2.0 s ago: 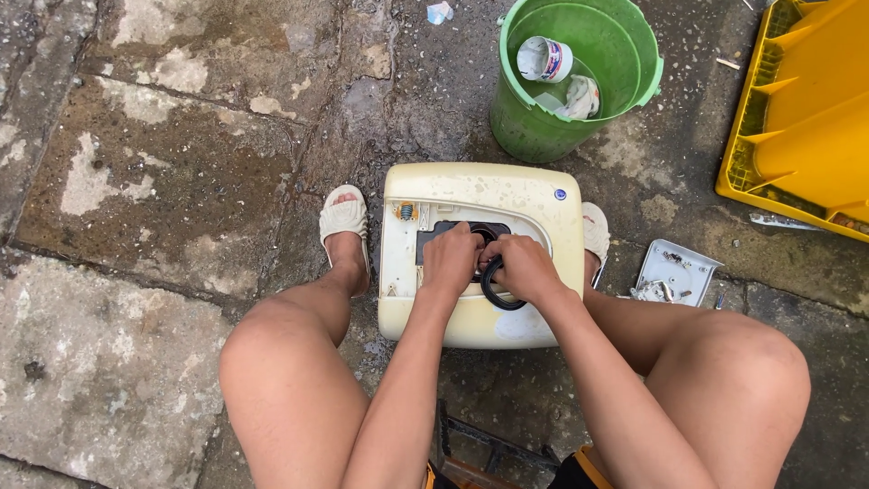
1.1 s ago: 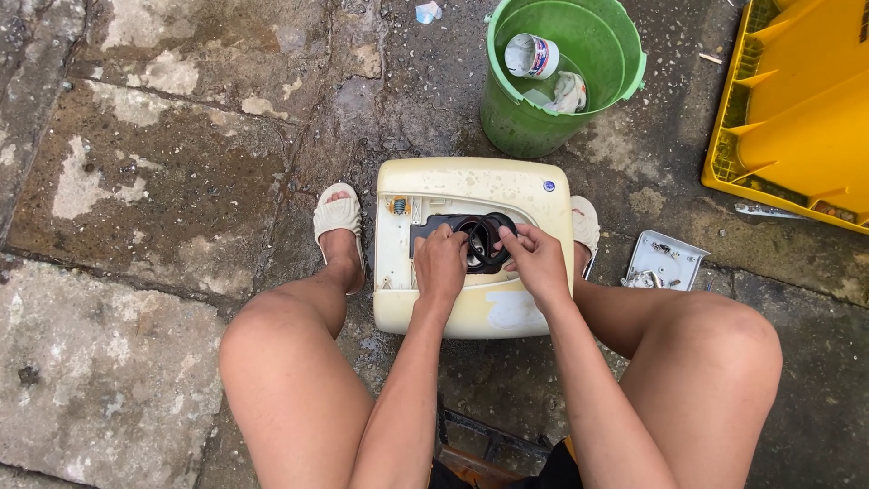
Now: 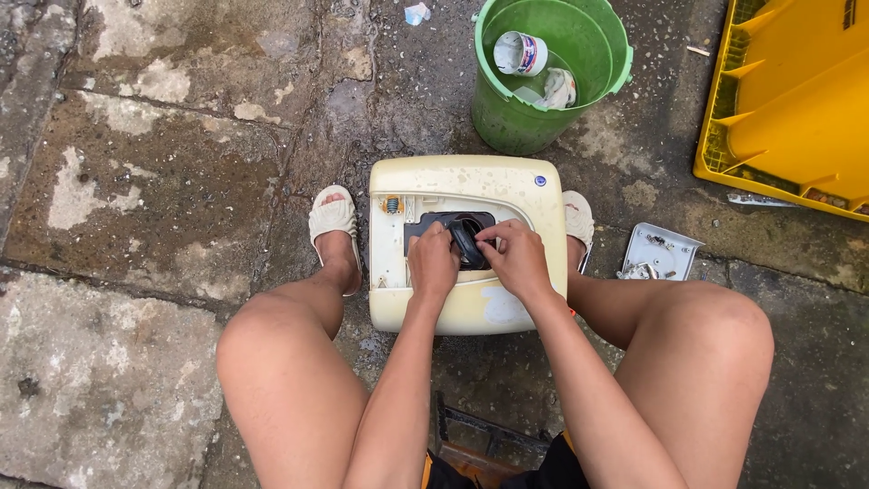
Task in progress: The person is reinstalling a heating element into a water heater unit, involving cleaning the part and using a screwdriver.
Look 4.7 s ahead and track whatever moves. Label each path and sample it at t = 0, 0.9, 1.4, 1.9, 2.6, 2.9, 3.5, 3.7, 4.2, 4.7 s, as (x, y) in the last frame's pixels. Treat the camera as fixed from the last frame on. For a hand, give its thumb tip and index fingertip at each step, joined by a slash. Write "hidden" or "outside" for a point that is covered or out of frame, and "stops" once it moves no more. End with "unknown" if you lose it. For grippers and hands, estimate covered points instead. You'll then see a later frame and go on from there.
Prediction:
left hand: (453, 242)/(455, 251) (451, 240)/(457, 245) (449, 240)/(456, 249) (445, 235)/(442, 220) (459, 247)/(452, 224) (461, 234)/(465, 228) (470, 227)/(465, 230) (465, 225)/(463, 230) (456, 225)/(457, 227) (456, 227)/(456, 230)
right hand: (486, 245)/(479, 237) (476, 254)/(472, 245) (475, 250)/(472, 244) (474, 245)/(470, 247) (472, 246)/(470, 245) (472, 250)/(470, 249) (470, 253)/(478, 255) (472, 255)/(479, 255) (478, 239)/(473, 227) (478, 232)/(468, 223)

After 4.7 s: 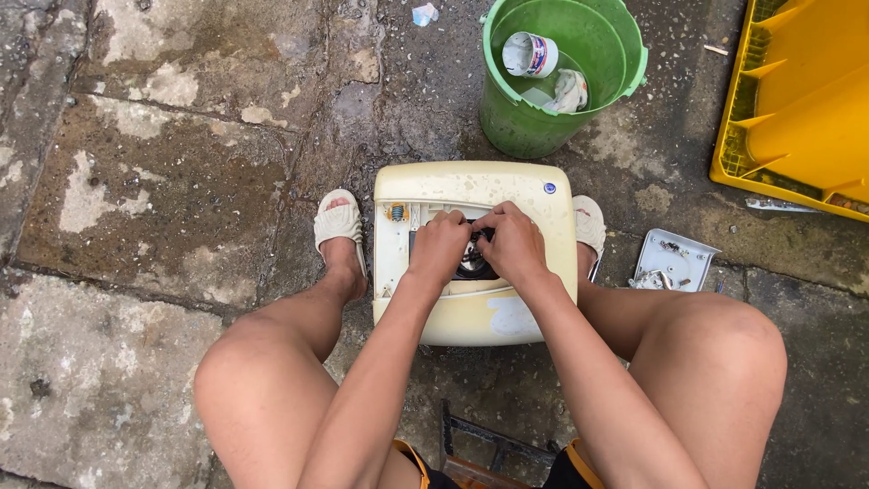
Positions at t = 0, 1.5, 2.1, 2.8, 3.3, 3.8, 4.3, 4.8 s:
left hand: (462, 234)/(462, 237) (462, 252)/(459, 240) (459, 253)/(457, 249) (482, 268)/(465, 239) (484, 268)/(471, 256) (479, 270)/(476, 262) (469, 259)/(468, 264) (468, 265)/(467, 270)
right hand: (485, 240)/(475, 230) (482, 239)/(480, 246) (481, 239)/(472, 247) (486, 247)/(481, 252) (481, 242)/(475, 242) (483, 241)/(480, 245) (485, 240)/(484, 245) (486, 229)/(487, 236)

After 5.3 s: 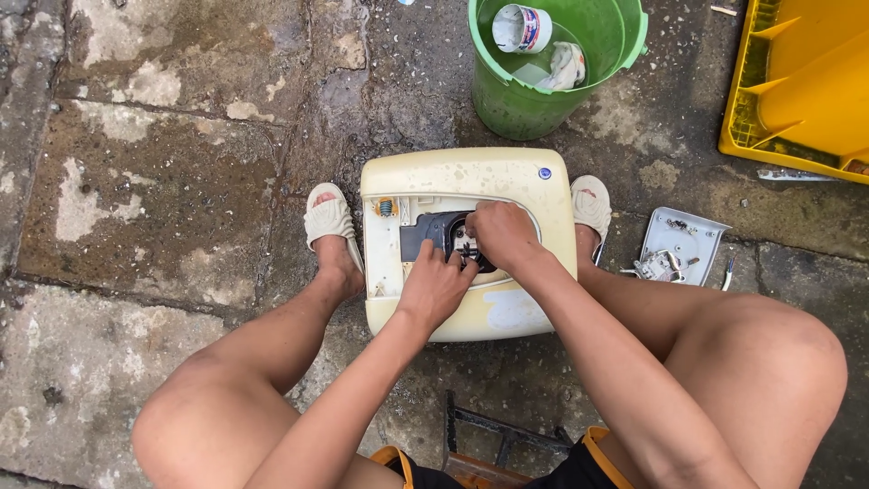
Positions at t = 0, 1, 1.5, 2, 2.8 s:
left hand: (457, 272)/(465, 265) (460, 241)/(462, 242) (461, 234)/(464, 238) stops
right hand: (477, 228)/(478, 235) (474, 231)/(473, 232) (483, 257)/(477, 250) (477, 259)/(476, 260) (477, 276)/(461, 266)

